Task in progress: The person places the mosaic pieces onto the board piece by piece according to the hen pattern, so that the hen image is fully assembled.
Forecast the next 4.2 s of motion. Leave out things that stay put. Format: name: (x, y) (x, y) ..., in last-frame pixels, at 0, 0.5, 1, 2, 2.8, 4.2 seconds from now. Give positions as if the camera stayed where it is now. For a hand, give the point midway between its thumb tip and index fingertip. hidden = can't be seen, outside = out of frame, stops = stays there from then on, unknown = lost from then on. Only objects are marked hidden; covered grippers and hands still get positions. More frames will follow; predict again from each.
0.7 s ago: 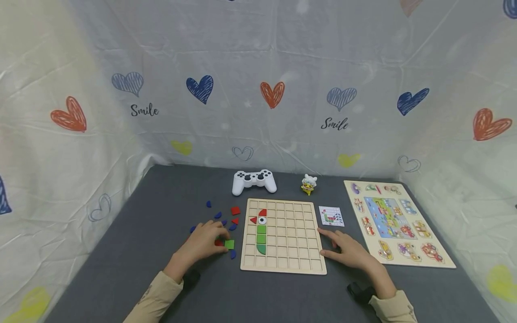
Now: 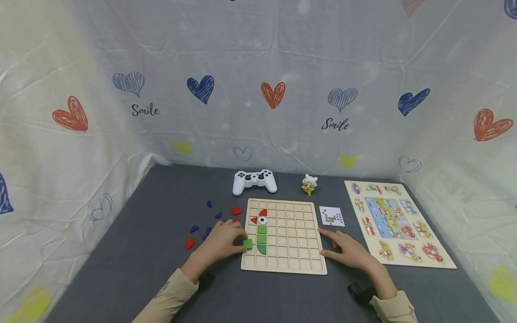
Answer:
light green square tile: (247, 243) (260, 245) (268, 248) (272, 250) stops
left hand: (245, 247) (258, 249) (266, 251) (269, 253) (237, 244) (217, 238)

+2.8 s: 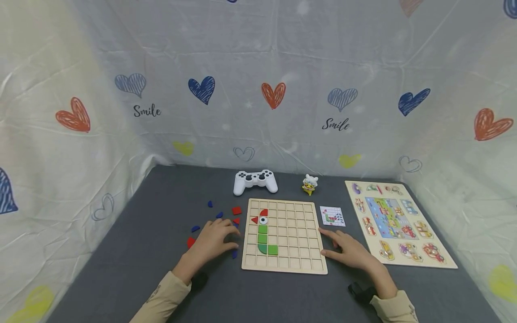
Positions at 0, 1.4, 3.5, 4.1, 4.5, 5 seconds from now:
dark green quarter-circle tile: hidden (218, 235) (258, 243) (272, 246) (280, 249) (282, 250)
left hand: (237, 243) (218, 237) (257, 243) (274, 249) (281, 251) (284, 254)

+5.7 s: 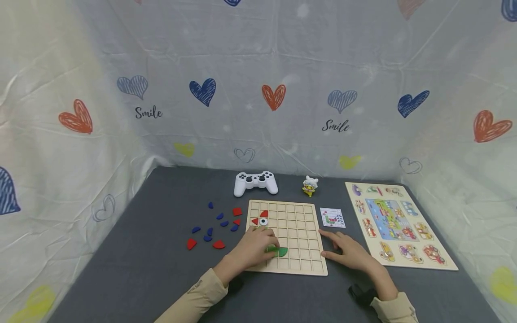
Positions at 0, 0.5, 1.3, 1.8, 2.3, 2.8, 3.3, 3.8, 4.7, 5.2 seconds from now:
red quarter-circle tile: (191, 244) (191, 244) (191, 244) (191, 244) (191, 244) (191, 243) (195, 246) (208, 243) (234, 242) (249, 242)
left hand: (275, 253) (261, 248) (238, 238) (220, 239) (202, 245) (192, 248) (196, 249) (210, 246) (235, 245) (250, 246)

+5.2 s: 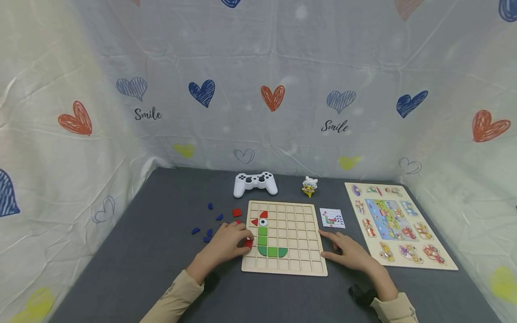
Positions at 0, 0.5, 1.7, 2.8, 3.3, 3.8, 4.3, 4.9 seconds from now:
red quarter-circle tile: (249, 243) (261, 243) (272, 239) stops
left hand: (250, 247) (262, 246) (274, 243) (274, 242) (266, 237) (251, 226) (242, 216) (236, 215)

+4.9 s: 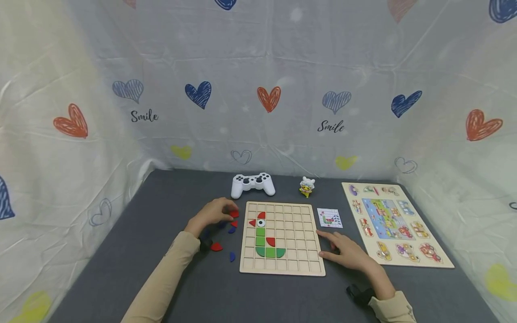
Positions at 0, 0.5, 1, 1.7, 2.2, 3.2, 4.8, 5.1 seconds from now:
red square tile: (234, 214) (234, 214) (235, 214) (243, 217) (258, 227) (278, 241) stops
left hand: (234, 216) (233, 216) (234, 215) (243, 220) (257, 229) (280, 243) (280, 249) (279, 250)

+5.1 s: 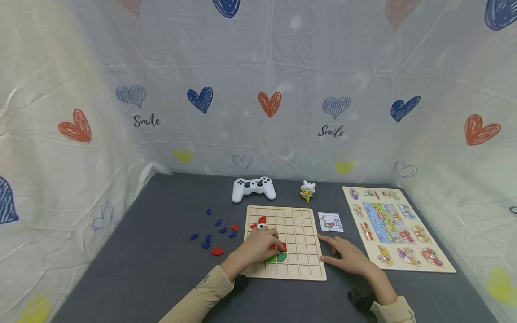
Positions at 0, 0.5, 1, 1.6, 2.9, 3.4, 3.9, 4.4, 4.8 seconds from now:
red quarter-circle tile: (217, 252) (217, 252) (217, 252) hidden (218, 251) (229, 248) (252, 251) (271, 253) (284, 253)
left hand: (280, 254) (278, 255) (269, 252) (245, 250) (216, 253) (227, 251) (250, 255) (269, 258) (282, 257)

